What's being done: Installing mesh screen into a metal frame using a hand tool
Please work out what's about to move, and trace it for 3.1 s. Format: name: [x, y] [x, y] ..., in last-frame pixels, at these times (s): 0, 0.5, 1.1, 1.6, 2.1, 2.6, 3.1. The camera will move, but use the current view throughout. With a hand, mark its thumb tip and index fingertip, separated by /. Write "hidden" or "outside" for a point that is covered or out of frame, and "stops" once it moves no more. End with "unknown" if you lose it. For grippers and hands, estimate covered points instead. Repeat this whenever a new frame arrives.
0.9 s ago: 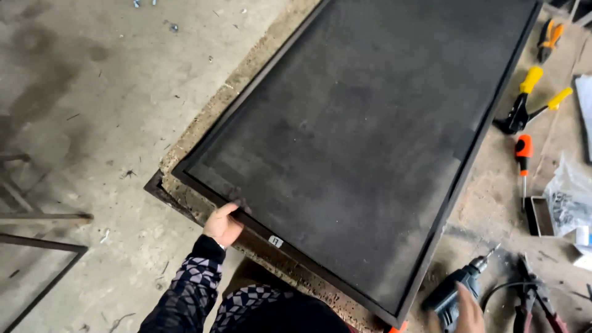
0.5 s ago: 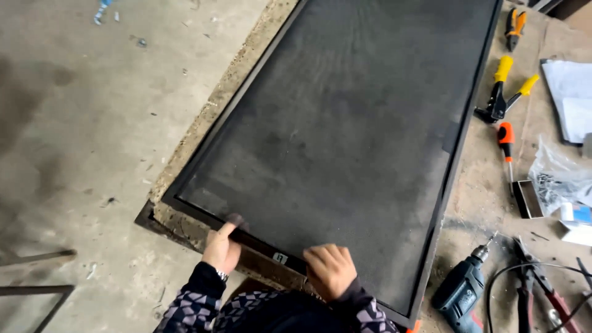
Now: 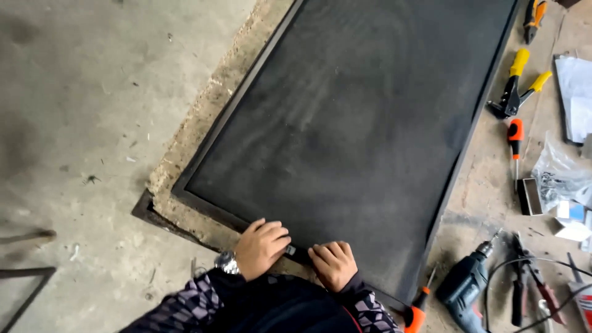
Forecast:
dark metal frame with black mesh screen: [350, 130] [353, 124] [343, 128] [349, 130] [352, 129] [353, 132] [362, 130]
left hand: [284, 245]/[289, 240] [261, 237]/[254, 213] [211, 198]/[176, 174] [255, 236]/[257, 235] [278, 250]/[270, 253] [290, 240]/[292, 241] [282, 263]/[280, 260]
right hand: [315, 255]/[310, 251] [360, 291]/[377, 266] [369, 304]/[390, 281] [376, 299]/[422, 289] [429, 302]/[451, 299] [316, 262]/[324, 248] [325, 249]/[329, 250]

